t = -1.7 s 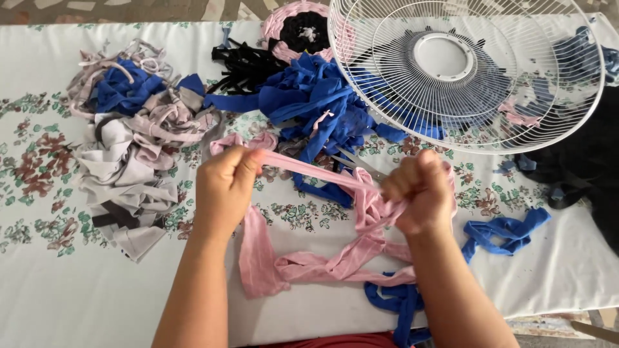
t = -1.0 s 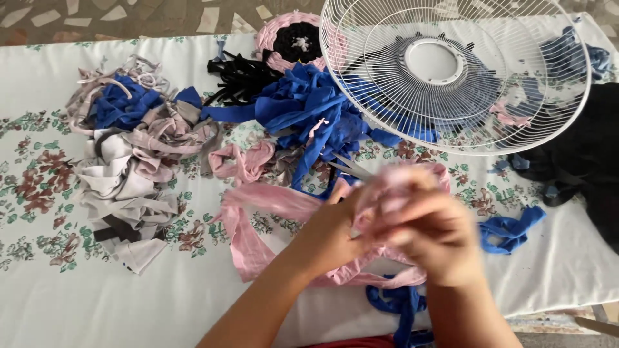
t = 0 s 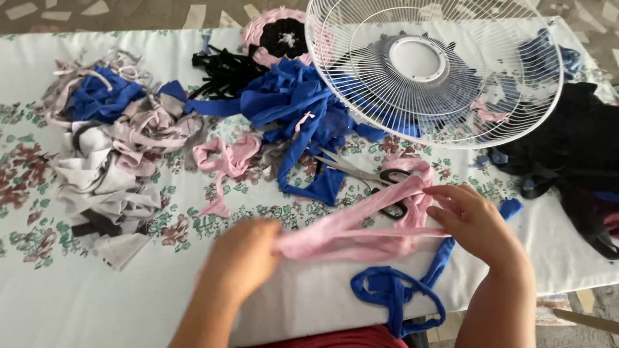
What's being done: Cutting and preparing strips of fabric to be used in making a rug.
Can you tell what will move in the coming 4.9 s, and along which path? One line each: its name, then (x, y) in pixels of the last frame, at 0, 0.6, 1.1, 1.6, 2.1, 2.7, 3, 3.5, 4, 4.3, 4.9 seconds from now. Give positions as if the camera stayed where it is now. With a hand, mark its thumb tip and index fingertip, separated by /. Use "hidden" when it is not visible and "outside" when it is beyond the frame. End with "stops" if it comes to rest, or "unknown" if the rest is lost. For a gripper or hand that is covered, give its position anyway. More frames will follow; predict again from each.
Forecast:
long pink fabric strip: (360, 230) (319, 218) stops
shorter pink fabric strip: (225, 158) (239, 152) (297, 168) (283, 203) (274, 156) (272, 154) (317, 175) (350, 174) (366, 171) (382, 178) (322, 152)
left hand: (268, 248)/(273, 241) (250, 169)/(248, 158) (292, 168)/(291, 166) (226, 148)/(231, 152) (185, 132)/(181, 132) (191, 138)/(182, 130) (307, 176)/(301, 138) (314, 214)/(309, 212) (350, 199)/(346, 159) (326, 225)/(324, 216) (324, 190)/(333, 148)
right hand: (433, 214)/(425, 193) (315, 186)/(312, 172) (309, 189)/(307, 185) (386, 150)/(381, 147) (351, 183)/(340, 178) (361, 162)/(359, 154) (347, 169)/(339, 177) (395, 143)/(388, 139) (403, 161)/(402, 152) (457, 144)/(466, 135) (340, 172)/(337, 160)

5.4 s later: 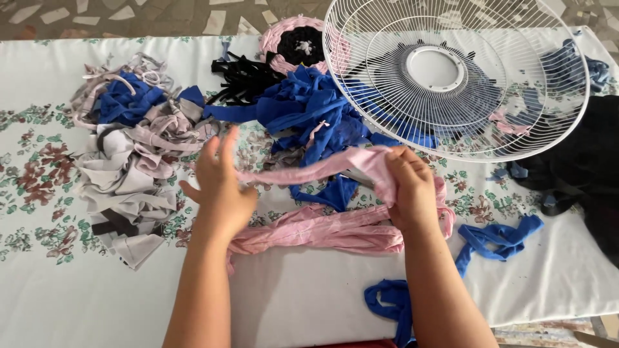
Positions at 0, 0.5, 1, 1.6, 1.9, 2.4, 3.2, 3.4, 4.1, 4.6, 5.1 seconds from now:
long pink fabric strip: (324, 233) (324, 233) (324, 233) (324, 233) (324, 233) (324, 233) (316, 228) (306, 222) (289, 230) stops
shorter pink fabric strip: (334, 166) (337, 165) (332, 162) (357, 209) (363, 199) (298, 191) (313, 182) (312, 185) (306, 181) (295, 183) (277, 198)
black-handled scissors: (366, 181) (366, 181) (366, 181) (366, 181) (366, 181) (366, 181) (366, 181) (366, 181) (358, 200) (318, 155) (215, 202)
left hand: (247, 188)/(238, 129) (311, 172)/(311, 172) (301, 181)/(299, 155) (347, 203)/(354, 199) (357, 212)/(357, 181) (289, 179)/(296, 166) (303, 172)/(310, 170) (302, 176)/(312, 172) (291, 166)/(300, 157) (285, 169)/(290, 151) (274, 173)/(266, 147)
right hand: (395, 156)/(390, 157) (393, 148)/(393, 135) (368, 174)/(360, 132) (364, 195)/(348, 179) (379, 181)/(367, 165) (406, 203)/(404, 197) (422, 227)/(418, 213) (424, 270)/(413, 265) (398, 231)/(400, 207) (394, 211)/(378, 181) (371, 251)/(350, 251)

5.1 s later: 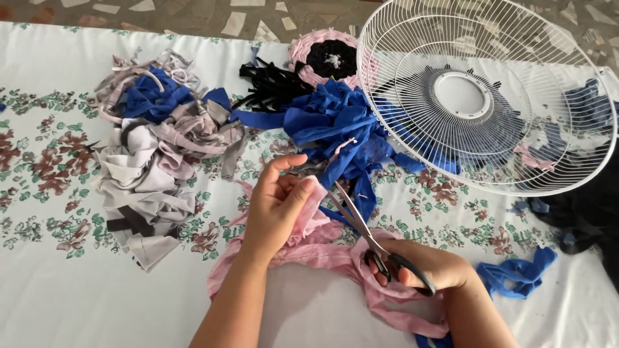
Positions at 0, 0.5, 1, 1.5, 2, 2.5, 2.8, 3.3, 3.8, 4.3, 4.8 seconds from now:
shorter pink fabric strip: (311, 211) (310, 204) (321, 206) (315, 208) (313, 204) (314, 208) (321, 209) (334, 228) (340, 206) (337, 213) (338, 217)
black-handled scissors: (372, 244) (382, 242) (382, 239) (383, 245) (386, 244) (391, 246) (388, 248) (387, 249) (394, 231) (391, 236) (389, 242)
left hand: (312, 186)/(304, 158) (312, 182)/(300, 158) (321, 199)/(312, 155) (323, 202)/(309, 151) (319, 197)/(307, 151) (319, 209)/(310, 148) (328, 222)/(316, 151) (342, 237)/(327, 156) (333, 210)/(331, 180) (334, 214)/(320, 171) (341, 219)/(315, 153)
right hand: (406, 275)/(373, 270) (418, 273)/(388, 277) (413, 269)/(390, 275) (418, 274)/(397, 281) (417, 276)/(398, 282) (425, 277)/(407, 283) (414, 280)/(397, 281) (406, 282)/(396, 280) (411, 272)/(396, 269) (401, 275)/(388, 269) (398, 278)/(395, 275)

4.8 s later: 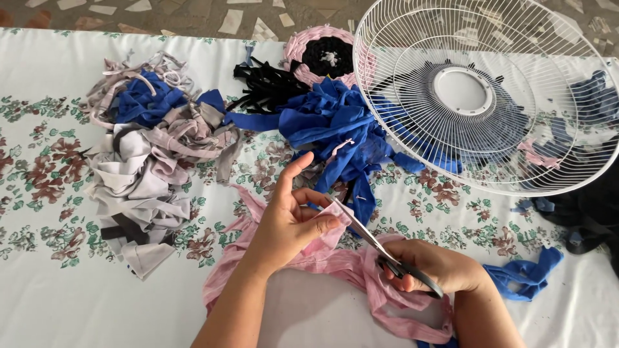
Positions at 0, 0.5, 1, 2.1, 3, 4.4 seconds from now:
shorter pink fabric strip: (332, 222) (336, 229) (335, 236) (336, 223) (348, 218) (321, 223)
black-handled scissors: (382, 251) (385, 256) (380, 251) (402, 182) (415, 182) (357, 223)
left hand: (336, 225)/(307, 156) (341, 237)/(328, 165) (345, 238)/(336, 167) (341, 207)/(324, 176) (353, 215)/(359, 207) (324, 200)/(319, 194)
right hand: (395, 285)/(394, 281) (413, 290)/(398, 282) (396, 286)/(400, 279) (346, 214)/(367, 205) (360, 210)/(376, 202) (348, 247)/(361, 230)

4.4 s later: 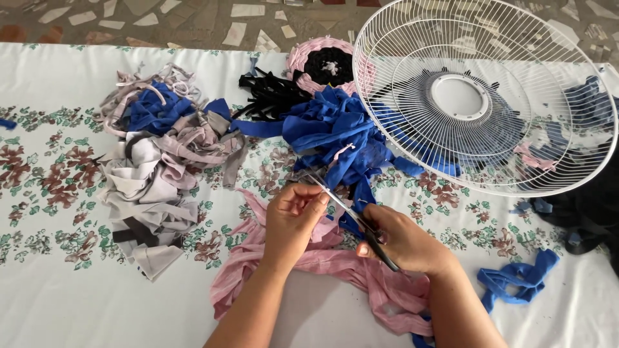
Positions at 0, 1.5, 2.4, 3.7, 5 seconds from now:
shorter pink fabric strip: (325, 222) (349, 212) (351, 214) (369, 207) (313, 210)
black-handled scissors: (360, 222) (374, 179) (374, 179) (374, 179) (375, 185)
left hand: (327, 200)/(322, 194) (340, 206)/(330, 174) (355, 214)/(352, 211) (353, 215)/(350, 211) (277, 171)/(280, 168)
right hand: (351, 246)/(363, 230) (363, 205)/(358, 206) (362, 212)/(360, 206) (366, 221)/(370, 212) (383, 217)/(388, 202)

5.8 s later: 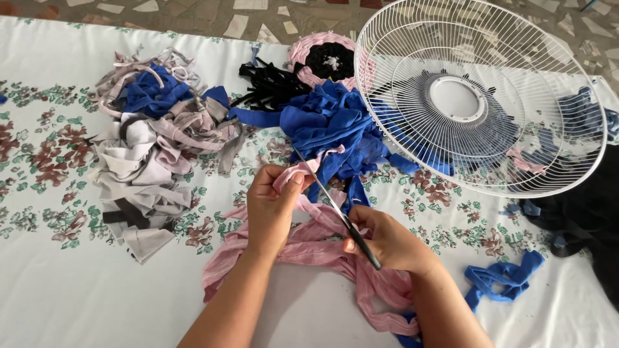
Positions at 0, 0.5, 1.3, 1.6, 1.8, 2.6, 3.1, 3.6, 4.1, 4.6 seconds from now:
long pink fabric strip: (319, 251) (319, 251) (373, 260) (354, 234) (353, 236) (343, 222) (348, 245) stops
shorter pink fabric strip: (300, 189) (327, 211) (356, 184) (363, 190) (358, 197) (300, 188) stops
black-handled scissors: (343, 218) (375, 172) (385, 164) stops
left hand: (301, 175)/(295, 178) (322, 179)/(326, 174) (362, 243)/(368, 241) (312, 179)/(320, 181) (318, 183)/(325, 184) (280, 173)/(265, 156) (354, 205)/(350, 199) (367, 215)/(351, 187) (345, 204)/(347, 200) (346, 206)/(348, 204)
right hand: (340, 242)/(353, 236) (393, 191)/(400, 178) (411, 182)/(413, 174) (389, 188)/(389, 172) (360, 208)/(359, 181) (420, 187)/(425, 192) (353, 231)/(358, 221) (357, 203)/(362, 199) (363, 204)/(364, 203) (363, 206)/(364, 203)

